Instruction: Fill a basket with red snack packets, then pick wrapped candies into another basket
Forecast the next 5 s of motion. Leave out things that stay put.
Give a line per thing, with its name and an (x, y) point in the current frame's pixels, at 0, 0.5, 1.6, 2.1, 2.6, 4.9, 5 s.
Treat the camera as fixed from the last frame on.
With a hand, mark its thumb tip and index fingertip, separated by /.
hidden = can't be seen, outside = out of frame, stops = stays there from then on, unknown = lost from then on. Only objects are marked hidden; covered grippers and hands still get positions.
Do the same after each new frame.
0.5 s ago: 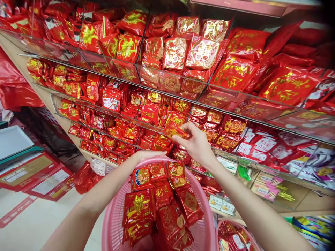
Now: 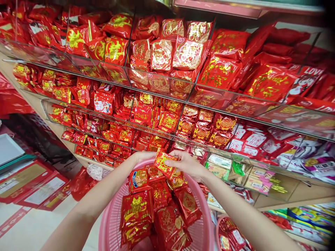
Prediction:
small red and gold snack packet: (165, 162) (165, 150) (167, 123) (164, 123) hidden (146, 133) (167, 129)
left hand: (161, 154)/(163, 158) (164, 155)/(167, 160) (141, 161)/(149, 157) unknown
right hand: (164, 163)/(167, 160) (164, 148)/(167, 147) (168, 121)/(167, 116) (166, 127)/(164, 122) (149, 129)/(146, 123) (137, 133)/(139, 128) (159, 128)/(164, 124)

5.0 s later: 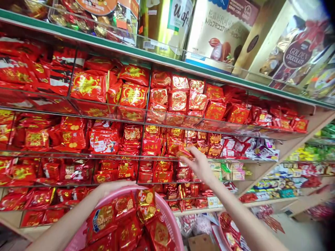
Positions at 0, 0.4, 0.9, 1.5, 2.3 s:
small red and gold snack packet: (183, 154) (175, 147) (174, 148) stops
right hand: (181, 156)/(181, 151) (175, 151)/(174, 145) (175, 150)/(174, 144) (175, 154)/(172, 142) (174, 154)/(172, 143)

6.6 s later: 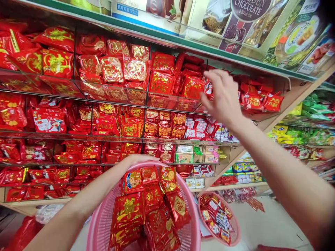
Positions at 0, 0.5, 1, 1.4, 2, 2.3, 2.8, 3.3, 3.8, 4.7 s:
red snack packet with gold lettering: (193, 88) (193, 88) (193, 88) (193, 88) (192, 86) (193, 86) (207, 83) (173, 170) (167, 178) (166, 178)
right hand: (200, 95)/(201, 75) (198, 78)/(194, 68) (192, 93)/(192, 78) (193, 92)/(191, 77) (189, 94)/(193, 90) (190, 93)/(192, 91) (203, 88)/(205, 80) (173, 166)/(171, 162) (172, 172)/(166, 173) (172, 173)/(167, 173)

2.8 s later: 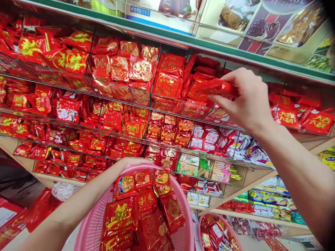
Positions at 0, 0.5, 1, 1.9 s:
red snack packet with gold lettering: (215, 89) (165, 180) (159, 187) (158, 187)
right hand: (211, 94)/(216, 85) (166, 176)/(166, 170) (165, 182)/(159, 182) (165, 183)/(160, 181)

